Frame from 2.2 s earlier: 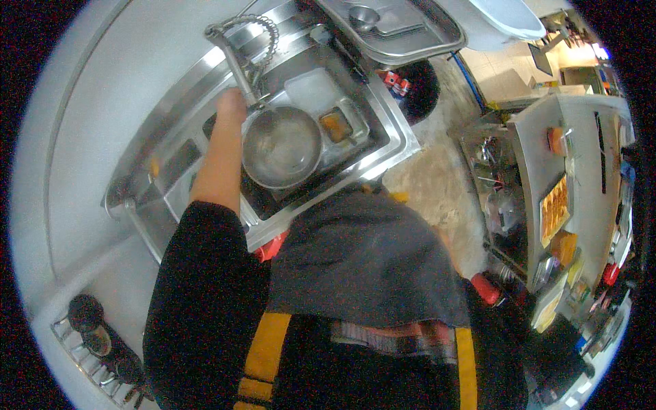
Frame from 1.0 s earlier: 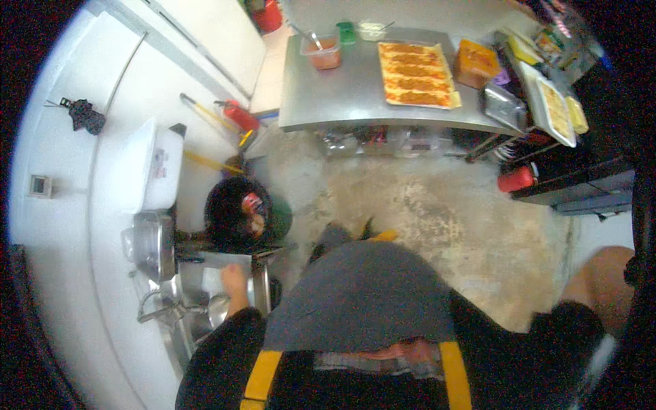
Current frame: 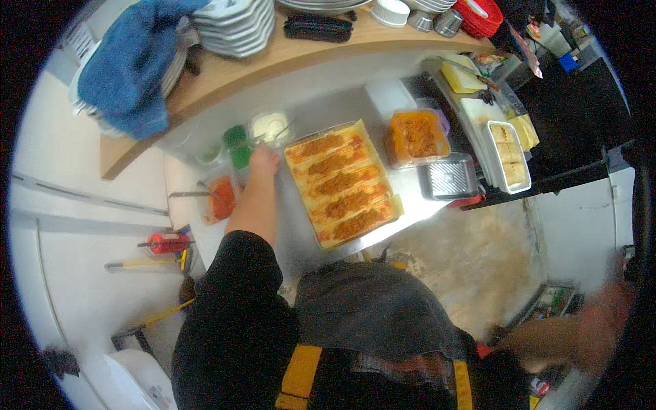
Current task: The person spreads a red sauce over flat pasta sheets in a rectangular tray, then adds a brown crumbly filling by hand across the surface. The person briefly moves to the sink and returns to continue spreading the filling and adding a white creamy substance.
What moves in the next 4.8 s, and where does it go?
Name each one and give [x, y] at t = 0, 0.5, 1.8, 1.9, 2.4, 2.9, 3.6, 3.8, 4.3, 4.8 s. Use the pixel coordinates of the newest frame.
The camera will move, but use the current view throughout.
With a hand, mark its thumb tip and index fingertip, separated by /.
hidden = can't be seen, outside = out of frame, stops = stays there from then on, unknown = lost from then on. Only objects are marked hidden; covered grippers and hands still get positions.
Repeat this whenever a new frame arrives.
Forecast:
clear tub of white cream: [270, 128] [263, 131] [278, 258] [281, 259] [277, 264] [280, 261] [294, 225] [296, 242] [276, 308] [272, 293]
metal cream spoon: [282, 131] [282, 131] [282, 131] [282, 131] [298, 242] [301, 241] [323, 157] [323, 126] [326, 125] [332, 130]
metal utensil with dark handle: [248, 219] [227, 158] [270, 288] [264, 282] [243, 266] [249, 265] [253, 269] [257, 290] [268, 358] [256, 344]
left hand: [263, 141]/[266, 144] [243, 150]/[246, 145] [269, 279]/[271, 287] [263, 278]/[261, 283] [254, 256]/[244, 255] [262, 254]/[258, 261] [267, 247]/[270, 252] [267, 267]/[269, 271] [265, 334]/[269, 341] [255, 319]/[260, 329]

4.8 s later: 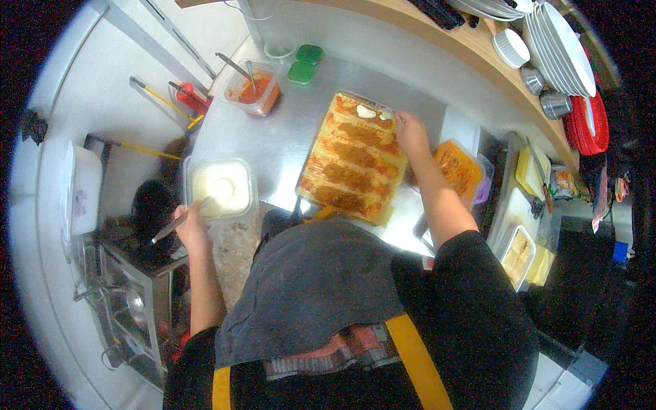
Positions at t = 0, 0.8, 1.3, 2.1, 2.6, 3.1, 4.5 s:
clear tub of white cream: [220, 188] [273, 156] [282, 159] [275, 155] [262, 161] [283, 152] [267, 160]
metal cream spoon: [392, 116] [336, 138] [302, 158] [376, 126] [395, 137] [405, 132] [367, 161]
metal utensil with dark handle: [178, 221] [226, 166] [236, 157] [219, 159] [206, 167] [231, 151] [216, 159]
left hand: [195, 202]/[192, 213] [242, 165]/[239, 171] [255, 166]/[250, 167] [244, 166]/[242, 167] [232, 173]/[229, 173] [253, 160]/[251, 159] [238, 167]/[235, 166]
right hand: [397, 116]/[397, 115] [375, 137]/[364, 138] [319, 150]/[312, 153] [400, 127]/[393, 126] [408, 137]/[403, 138] [437, 150]/[428, 145] [392, 165]/[384, 164]

